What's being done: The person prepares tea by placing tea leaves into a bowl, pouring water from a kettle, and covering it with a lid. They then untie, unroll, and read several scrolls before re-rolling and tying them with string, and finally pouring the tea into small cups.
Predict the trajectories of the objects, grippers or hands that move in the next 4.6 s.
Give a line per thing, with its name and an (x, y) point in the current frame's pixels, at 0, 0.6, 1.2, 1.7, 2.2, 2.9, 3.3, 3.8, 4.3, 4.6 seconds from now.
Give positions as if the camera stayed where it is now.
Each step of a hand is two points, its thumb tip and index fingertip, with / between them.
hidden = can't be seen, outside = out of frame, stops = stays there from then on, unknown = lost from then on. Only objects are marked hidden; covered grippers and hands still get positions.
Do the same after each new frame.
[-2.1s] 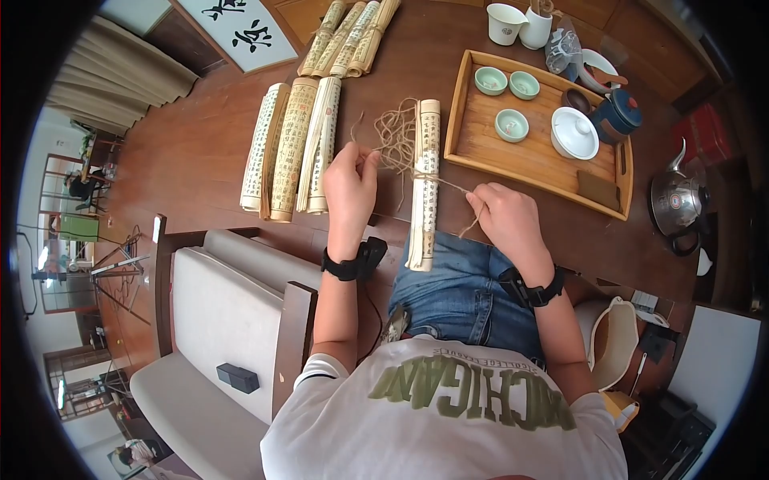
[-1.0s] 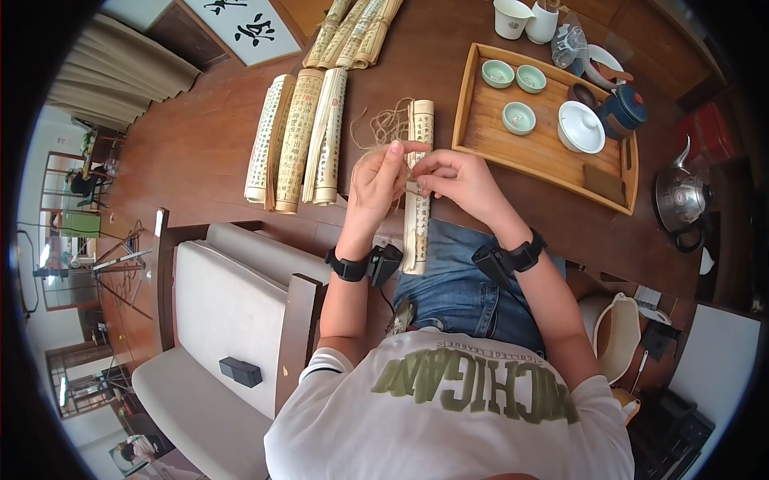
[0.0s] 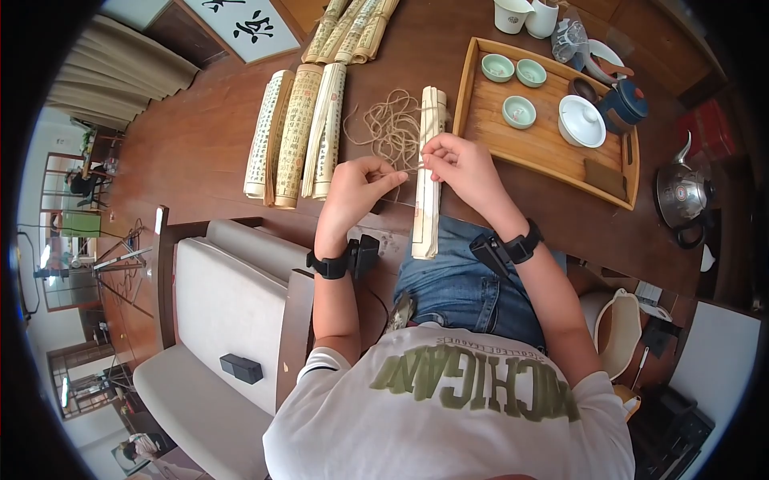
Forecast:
rolled cream calligraphy scroll: (429, 172) (421, 179) (428, 180) (427, 179) (422, 170) (394, 123) (378, 0) (410, 13) (400, 18) (400, 18)
rolled white calligraphy scroll: (324, 130) (324, 130) (324, 130) (324, 130) (324, 130) (324, 130) (324, 130) (324, 130) (324, 130) (336, 117)
piece of jute twine: (417, 168) (415, 170) (417, 168) (422, 165) (425, 161) (394, 118) outside (413, 6) (403, 12) (403, 12)
left hand: (401, 174)/(393, 179) (405, 147)/(412, 138) (415, 158)/(421, 152) (411, 152)/(410, 151) (401, 152)/(386, 151) (409, 193)/(408, 192) (387, 56)/(388, 61) (413, 35)/(388, 36) (347, 148)/(322, 127) (340, 161)/(315, 138)
right hand: (425, 159)/(425, 159) (421, 178)/(419, 174) (426, 167)/(427, 161) (430, 165)/(439, 164) (448, 182)/(452, 167) (502, 186)/(497, 180) (498, 190)/(493, 186) stops

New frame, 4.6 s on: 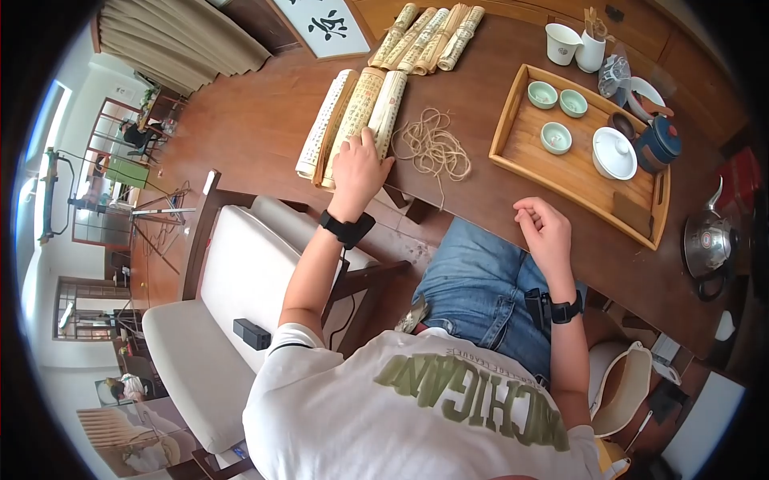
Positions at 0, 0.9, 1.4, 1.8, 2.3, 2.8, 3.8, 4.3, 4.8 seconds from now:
rolled white calligraphy scroll: (384, 113) (507, 193) (519, 193) (510, 203) (505, 201) (468, 209) (640, 243) (565, 189) (498, 194)
piece of jute twine: hidden hidden hidden hidden hidden hidden (536, 191) (526, 198) (479, 214)
loose tangle of jute twine: (433, 146) (433, 146) (433, 146) (433, 146) (436, 145) (432, 156) (420, 150) (398, 132) (398, 132)
left hand: (387, 158)/(368, 133) (480, 264)/(477, 212) (508, 270)/(500, 213) (421, 135)/(404, 123) (438, 132)/(437, 127) (476, 190)/(473, 172) (426, 144)/(425, 131) (456, 182)/(456, 152) (481, 205)/(484, 205)
right hand: (522, 211)/(519, 208) (499, 209)/(509, 164) (503, 199)/(522, 183) (495, 204)/(506, 185) (487, 216)/(495, 174) (475, 211)/(477, 188) (676, 250)/(660, 176) (549, 210)/(541, 172) (481, 217)/(483, 187)

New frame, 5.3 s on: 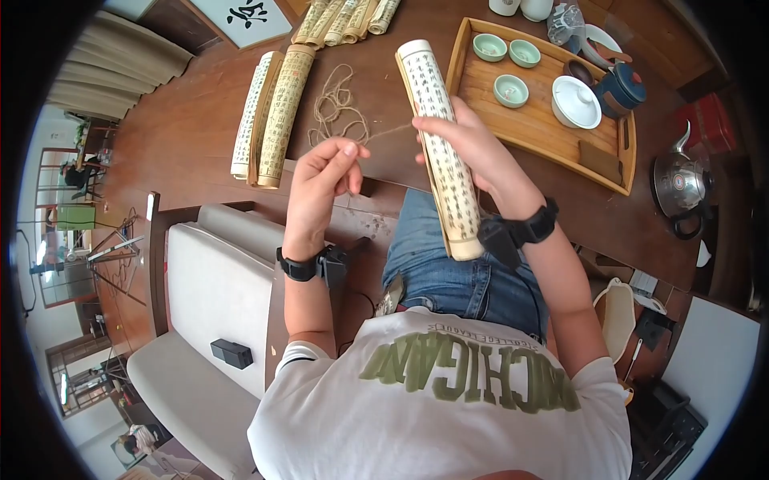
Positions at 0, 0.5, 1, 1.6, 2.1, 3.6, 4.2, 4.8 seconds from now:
rolled white calligraphy scroll: (440, 146) (408, 133) (417, 137) (405, 142) (385, 154) (435, 153) (493, 289) (441, 160)
piece of jute twine: (392, 131) (374, 131) (380, 121) (432, 122) (428, 139) (459, 166) (497, 277) (442, 158)
left hand: (351, 145)/(366, 155) (356, 142)/(371, 151) (366, 127)/(376, 134) (424, 157)/(385, 149) (396, 169)/(371, 173) (408, 225)/(411, 182) (427, 288)/(446, 252) (439, 205)/(402, 136)
right hand: (413, 119)/(422, 110) (391, 116)/(422, 78) (428, 144)/(442, 134) (444, 155)/(450, 134) (464, 160)/(465, 157) (502, 205)/(497, 207) (505, 205)/(505, 207) (465, 152)/(442, 130)

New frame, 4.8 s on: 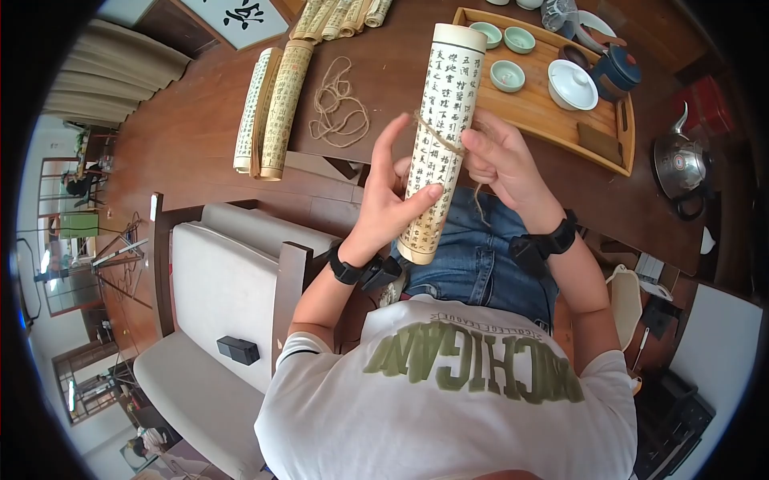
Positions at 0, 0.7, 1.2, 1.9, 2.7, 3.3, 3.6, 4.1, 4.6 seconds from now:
rolled white calligraphy scroll: (440, 140) (429, 143) (420, 134) (409, 133) (416, 135) (420, 135) (422, 132) (417, 131) (412, 131)
piece of jute twine: (441, 138) (430, 143) (427, 130) (409, 122) (399, 106) (406, 120) (411, 114) (414, 113) (408, 117)
left hand: (440, 184)/(401, 119) (430, 168)/(400, 143) (425, 150)/(401, 127) (369, 132)/(369, 115) (389, 76)/(399, 66) (408, 111)/(420, 109) (413, 114)/(418, 119) (376, 85)/(376, 100) (357, 74)/(361, 97)
right hand: (463, 130)/(440, 112) (453, 136)/(443, 143) (470, 123)/(460, 136) (484, 101)/(463, 108) (405, 104)/(395, 103) (420, 115)/(416, 113) (416, 106)/(412, 100) (438, 113)/(447, 111) (428, 123)/(438, 131)

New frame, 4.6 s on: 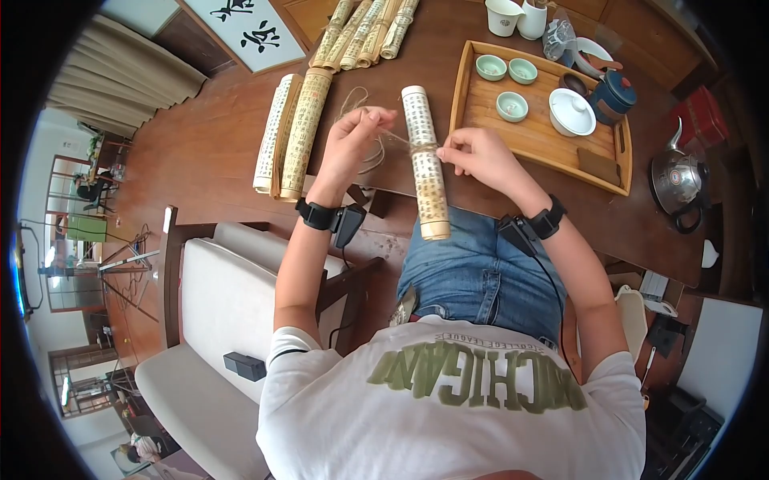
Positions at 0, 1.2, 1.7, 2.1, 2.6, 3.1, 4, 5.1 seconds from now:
piece of jute twine: (422, 146) (408, 148) (404, 149) (405, 155) (409, 150) (409, 154) (413, 150) (416, 151)
left hand: (377, 105)/(380, 126) (397, 122)/(391, 140) (391, 115)/(396, 126) (382, 108)/(391, 105) (407, 154)/(409, 134) (409, 152)/(412, 143) (394, 151)/(395, 149) (403, 149)/(396, 137)
right hand: (440, 152)/(448, 160) (412, 144)/(410, 146) (412, 152)/(408, 153) (410, 155)/(408, 158) (419, 161)/(418, 158) (417, 153)/(412, 144) (427, 160)/(441, 157) (437, 164)/(443, 174)

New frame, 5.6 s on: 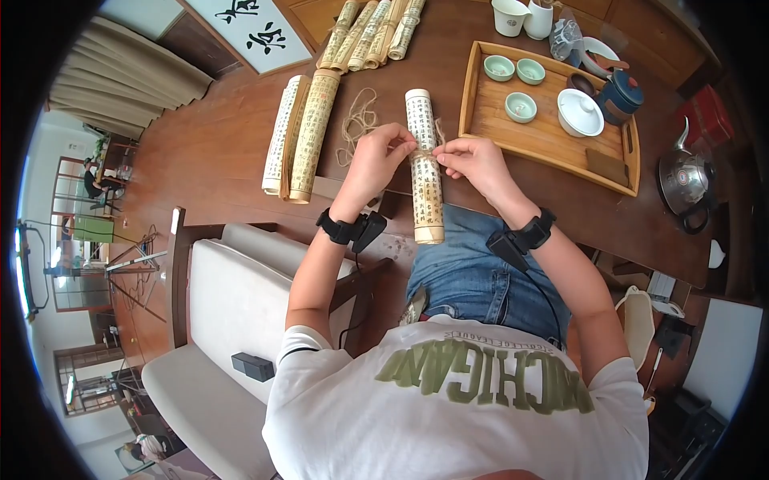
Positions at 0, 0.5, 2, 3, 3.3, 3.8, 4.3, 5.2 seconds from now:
left hand: (413, 146)/(409, 142) (416, 150)/(415, 143) (420, 153)/(425, 137) (421, 155)/(422, 145) (421, 155)/(423, 150) (420, 153)/(417, 152) (413, 156)/(412, 153) (407, 155)/(399, 149)
right hand: (438, 157)/(434, 154) (431, 145)/(422, 145) (427, 156)/(425, 157) (432, 154)/(430, 147) (433, 154)/(433, 149) (432, 155)/(436, 152) (430, 160)/(437, 157) (446, 175)/(448, 169)

